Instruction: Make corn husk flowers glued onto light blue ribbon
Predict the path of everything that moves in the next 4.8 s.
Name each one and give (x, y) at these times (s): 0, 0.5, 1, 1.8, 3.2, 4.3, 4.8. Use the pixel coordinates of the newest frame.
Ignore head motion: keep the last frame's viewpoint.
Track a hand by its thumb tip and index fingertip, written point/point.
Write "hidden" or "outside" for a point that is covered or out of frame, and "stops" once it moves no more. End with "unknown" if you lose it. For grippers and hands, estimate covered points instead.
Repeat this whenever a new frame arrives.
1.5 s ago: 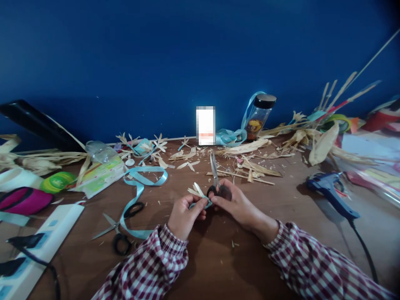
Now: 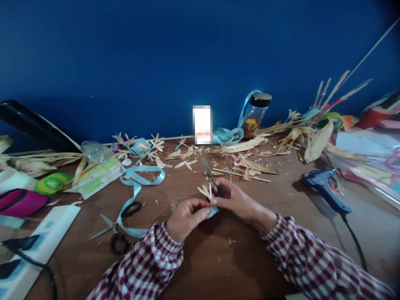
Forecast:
black-handled scissors: (213, 182) (212, 183) (219, 178) (213, 184) (210, 186) (218, 176) (221, 178)
corn husk flower: (207, 193) (209, 194) (213, 183) (206, 192) (202, 197) (185, 181) (182, 190)
left hand: (215, 208)/(214, 210) (216, 214)/(212, 214) (206, 205)/(207, 203) (208, 207)/(209, 205) (210, 201)/(207, 200) (194, 190)/(190, 184) (195, 194)/(191, 190)
right hand: (211, 203)/(217, 193) (209, 203)/(214, 193) (212, 191)/(219, 186) (209, 200)/(214, 193) (208, 207)/(212, 196) (225, 178)/(210, 175) (222, 185)/(211, 176)

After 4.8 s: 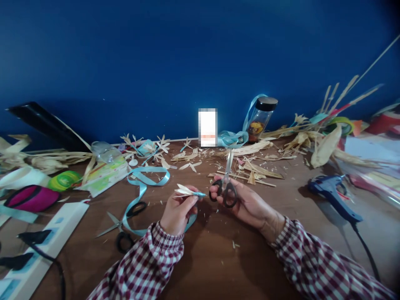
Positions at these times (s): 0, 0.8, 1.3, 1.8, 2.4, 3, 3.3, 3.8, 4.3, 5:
black-handled scissors: (226, 181) (219, 186) (220, 186) (225, 181) (234, 184) (241, 174) (234, 179) (215, 192) (217, 205) (219, 206)
corn husk flower: (187, 192) (193, 209) (200, 202) (197, 190) (203, 179) (200, 179) (206, 184) (182, 174) (181, 172) (186, 174)
long light blue ribbon: (141, 193) (142, 192) (143, 191) (142, 191) (147, 194) (165, 187) (165, 187) (160, 184) stops
left hand: (199, 195)/(196, 192) (204, 202)/(203, 188) (202, 200)/(201, 183) (209, 194)/(209, 193) (211, 188)/(213, 188) (207, 185)/(209, 185) (210, 193)/(214, 188) (189, 177)/(189, 175) (186, 175)/(186, 173) (192, 179)/(194, 181)
right hand: (227, 187)/(216, 178) (221, 193)/(213, 190) (217, 201)/(213, 188) (217, 194)/(218, 181) (225, 194)/(218, 185) (231, 180)/(232, 169) (222, 188)/(221, 175) (222, 200)/(209, 189) (225, 216)/(213, 213) (231, 215)/(212, 218)

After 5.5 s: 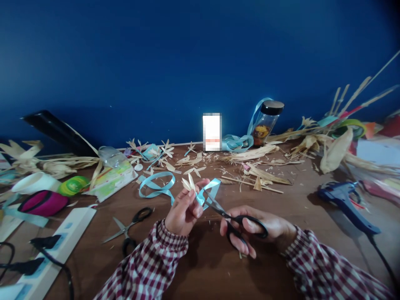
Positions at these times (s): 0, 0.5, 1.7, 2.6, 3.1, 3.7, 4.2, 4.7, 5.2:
black-handled scissors: (227, 217) (228, 214) (225, 215) (226, 213) (221, 216) (220, 215) (220, 215) stops
right hand: (246, 221)/(223, 235) (246, 221)/(223, 231) (236, 225)/(218, 226) (238, 220)/(221, 226) (221, 232)/(214, 220) (219, 230)/(215, 212) (219, 229)/(217, 216) (225, 226)/(216, 222) (225, 225)/(216, 222)

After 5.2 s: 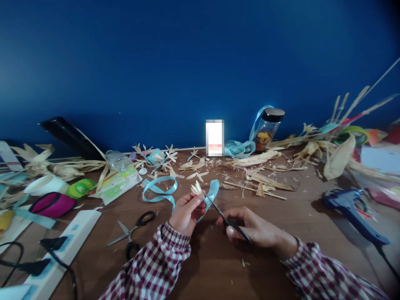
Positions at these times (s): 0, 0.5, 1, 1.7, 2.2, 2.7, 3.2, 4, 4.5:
right hand: (227, 230)/(219, 228) (227, 231)/(219, 227) (226, 232)/(218, 227) (231, 230)/(221, 231) (236, 232)/(222, 234) (235, 231)/(221, 233) (236, 231)/(222, 232) (233, 228)/(225, 232) (229, 228)/(224, 230)

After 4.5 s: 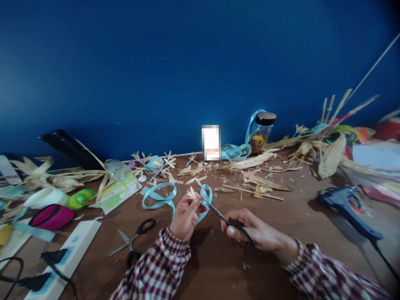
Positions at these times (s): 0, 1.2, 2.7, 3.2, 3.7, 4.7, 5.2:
black-handled scissors: (224, 219) (225, 223) (225, 220) (224, 220) (224, 220) (229, 216) (238, 196)
left hand: (201, 197)/(199, 197) (203, 199)/(203, 199) (204, 200)/(205, 202) (203, 200)/(207, 204) (204, 202)/(208, 206) unknown
right hand: (227, 231)/(223, 234) (227, 231)/(222, 233) (224, 229)/(226, 236) (224, 230)/(226, 235) (222, 234)/(227, 235) (229, 224)/(226, 225) (244, 209)/(240, 190)

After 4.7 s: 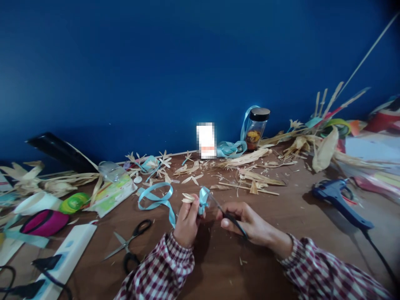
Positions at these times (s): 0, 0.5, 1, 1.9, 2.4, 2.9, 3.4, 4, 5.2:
black-handled scissors: (224, 213) (234, 193) (235, 190) (231, 186) stops
corn husk flower: (192, 198) (192, 200) (190, 199) (212, 215) (213, 214) (214, 213) (214, 214) (228, 208) (227, 197)
right hand: (224, 221)/(221, 223) (240, 206)/(236, 187) (242, 196)/(241, 192) (219, 210)/(221, 210) (216, 221)/(217, 216) (219, 219)/(220, 218) (216, 217)/(220, 217) (220, 215)/(219, 208) (221, 202)/(222, 206)

